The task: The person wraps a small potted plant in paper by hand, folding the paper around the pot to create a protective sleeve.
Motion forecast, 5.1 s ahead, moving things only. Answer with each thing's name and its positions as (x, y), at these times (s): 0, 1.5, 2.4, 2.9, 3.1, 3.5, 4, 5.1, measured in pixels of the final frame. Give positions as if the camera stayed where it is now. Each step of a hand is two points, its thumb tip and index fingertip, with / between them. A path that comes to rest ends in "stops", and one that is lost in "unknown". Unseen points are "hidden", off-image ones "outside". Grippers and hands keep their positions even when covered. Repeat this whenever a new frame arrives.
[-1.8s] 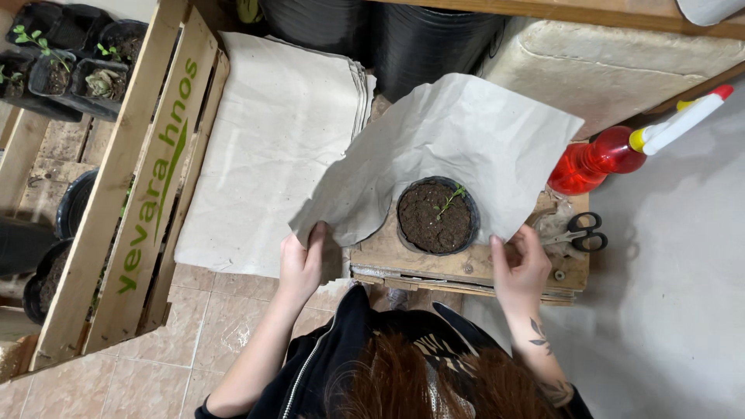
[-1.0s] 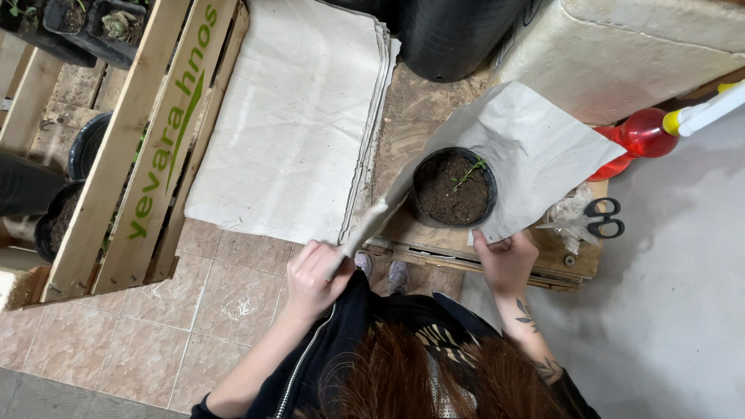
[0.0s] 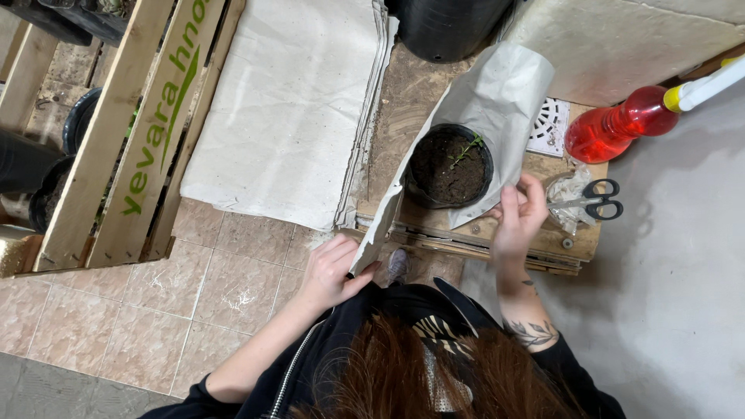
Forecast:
sheet of off-white wrapping paper: (483, 111) (497, 127) (493, 125) (493, 123) (491, 122) (484, 122) (466, 129) (460, 123)
small black pot with seedling: (449, 166) (449, 166) (449, 166) (453, 166) (453, 165) (450, 160) (445, 149) (445, 148)
left hand: (375, 264)/(357, 269) (364, 262)/(349, 262) (423, 281)/(408, 274) (422, 284)/(408, 275) (423, 283)/(408, 276) (434, 263)/(425, 258) (442, 260)/(419, 241) (406, 221)/(411, 199)
right hand: (508, 181)/(510, 170) (463, 225)/(470, 232) (438, 222)/(439, 214) (436, 198)/(462, 182) (451, 190)/(459, 174) (481, 172)/(451, 175) (476, 185)/(458, 177) (425, 204)/(457, 160)

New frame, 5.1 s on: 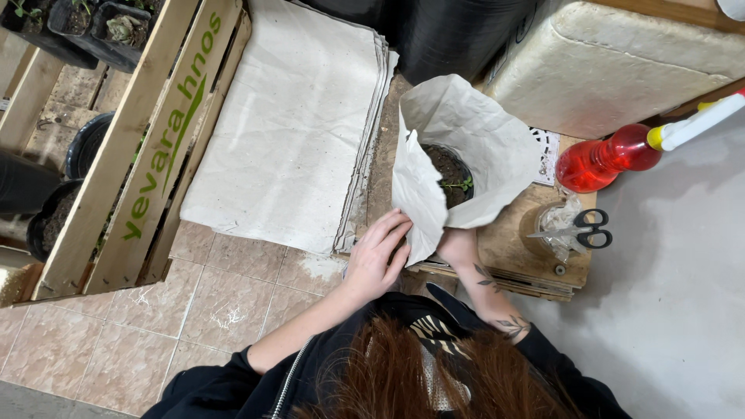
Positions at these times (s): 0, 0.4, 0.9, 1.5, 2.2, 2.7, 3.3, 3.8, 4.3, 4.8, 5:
sheet of off-white wrapping paper: (460, 151) (446, 135) (433, 135) (437, 140) (439, 149) (435, 146) (431, 149) (586, 149) (575, 119) (569, 116) (571, 111)
small black pot with seedling: (445, 175) (419, 175) (415, 174) (415, 176) (416, 181) (421, 180) (416, 181) (539, 159) (568, 120) (580, 110) (582, 108)
left hand: (408, 246)/(413, 224) (391, 225)/(386, 207) (403, 237)/(382, 185) (360, 215)/(358, 181) (403, 238)/(393, 204) (422, 236)/(382, 177) (404, 215)/(397, 178) (498, 167)/(503, 147) (522, 142)/(523, 131) (507, 136)/(503, 131) (501, 139)/(499, 132)
right hand: (425, 228)/(456, 186) (403, 249)/(443, 198) (414, 223)/(440, 182) (391, 225)/(410, 191) (387, 224)/(402, 190) (404, 248)/(425, 198) (424, 231)/(442, 193) (484, 192)/(500, 183) (516, 178)/(533, 152) (525, 170)/(541, 143) (528, 167)/(545, 140)

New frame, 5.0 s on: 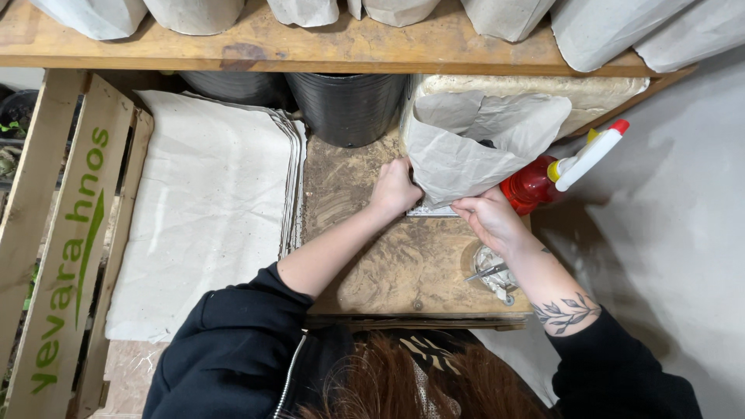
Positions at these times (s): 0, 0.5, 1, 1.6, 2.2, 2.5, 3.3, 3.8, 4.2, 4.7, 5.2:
sheet of off-white wrapping paper: (477, 149) (460, 163) stops
black-handled scissors: (494, 270) (494, 270) (513, 259) (549, 288) (528, 280) stops
left hand: (420, 184)/(419, 175) (372, 221)/(380, 207) (441, 285)/(446, 253) (459, 285)/(465, 257) (462, 278)/(461, 273) (461, 281)/(460, 276) (464, 276)/(461, 275) (464, 291)/(467, 269) (458, 316)/(469, 287) (461, 275)/(455, 273) (466, 275)/(458, 276)
right hand: (453, 204)/(467, 172) (525, 252)/(544, 213) (532, 265)/(523, 245) (512, 307)/(540, 269) (482, 296)/(526, 266) stops

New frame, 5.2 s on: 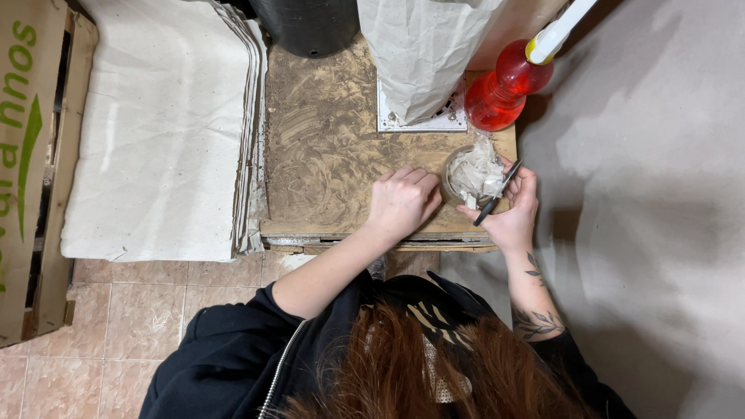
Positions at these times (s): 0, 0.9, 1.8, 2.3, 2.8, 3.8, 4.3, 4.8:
black-handled scissors: (501, 191) (500, 190) (505, 186) (505, 186) (503, 187) (531, 192) (515, 183) (470, 180)
right hand: (455, 211)/(506, 174) (455, 211)/(506, 174) (458, 201)/(510, 168) (459, 203)/(511, 169) (458, 202)/(510, 171) (486, 203)/(535, 174) (523, 210)/(548, 180) (517, 161)/(507, 168)

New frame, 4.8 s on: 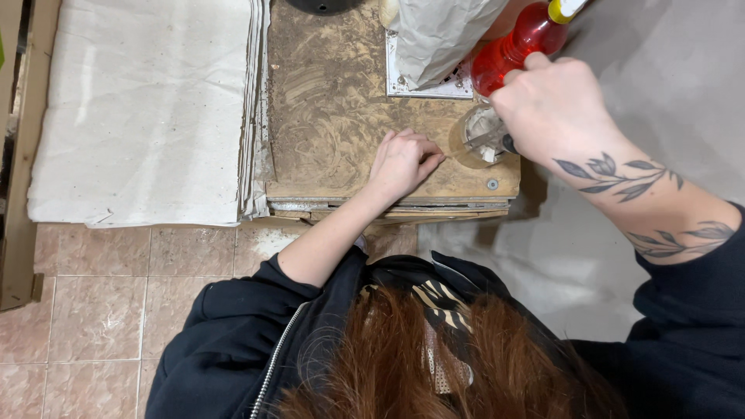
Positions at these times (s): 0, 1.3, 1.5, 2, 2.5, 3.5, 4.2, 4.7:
sheet of off-white wrapping paper: (440, 35) (440, 35) (440, 35) (440, 35) (440, 35) (440, 35) (440, 35) outside
black-handled scissors: (491, 139) (470, 143) (471, 143) (468, 137) (472, 137) (495, 108) (490, 96) (490, 96)
strip of clear tape: hidden hidden hidden (442, 152) (436, 145) (426, 116) (479, 78) hidden
left hand: (442, 156)/(436, 159) (441, 158)/(436, 160) (443, 159)/(442, 149) (444, 154)/(430, 156) (432, 141)/(425, 154) (417, 110)/(431, 119) (479, 88)/(487, 66) outside
right hand: (539, 118)/(530, 126) (503, 116)/(503, 126) (506, 118)/(506, 130) (505, 110)/(506, 122) (509, 111)/(505, 121) (514, 108)/(512, 88) (489, 77)/(495, 74) outside

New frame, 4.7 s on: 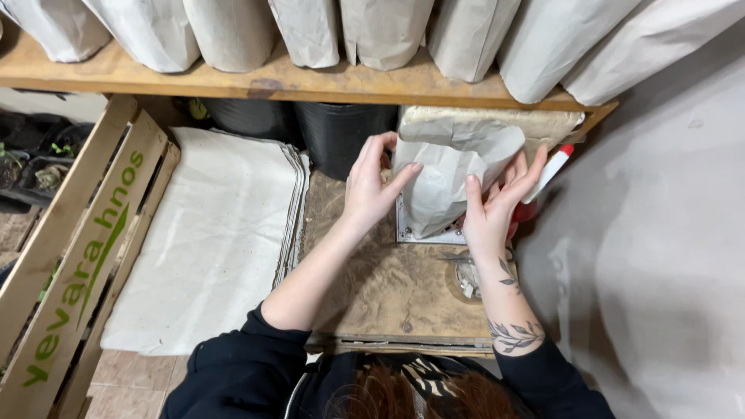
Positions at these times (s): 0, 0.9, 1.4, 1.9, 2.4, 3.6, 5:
sheet of off-white wrapping paper: (448, 180) (442, 188) (437, 192) (437, 196) (436, 196) (436, 204) (440, 204)
left hand: (420, 166)/(400, 138) (424, 157)/(433, 154) (436, 146)/(445, 141) (453, 126)/(461, 119) (446, 141)/(445, 144) (442, 160)/(437, 166) (426, 176)/(440, 146)
right hand: (471, 173)/(548, 146) (477, 156)/(515, 127) (463, 148)/(520, 117) (468, 144)/(527, 108) (469, 142)/(519, 108) (464, 162)/(478, 133) (449, 220)/(446, 177)

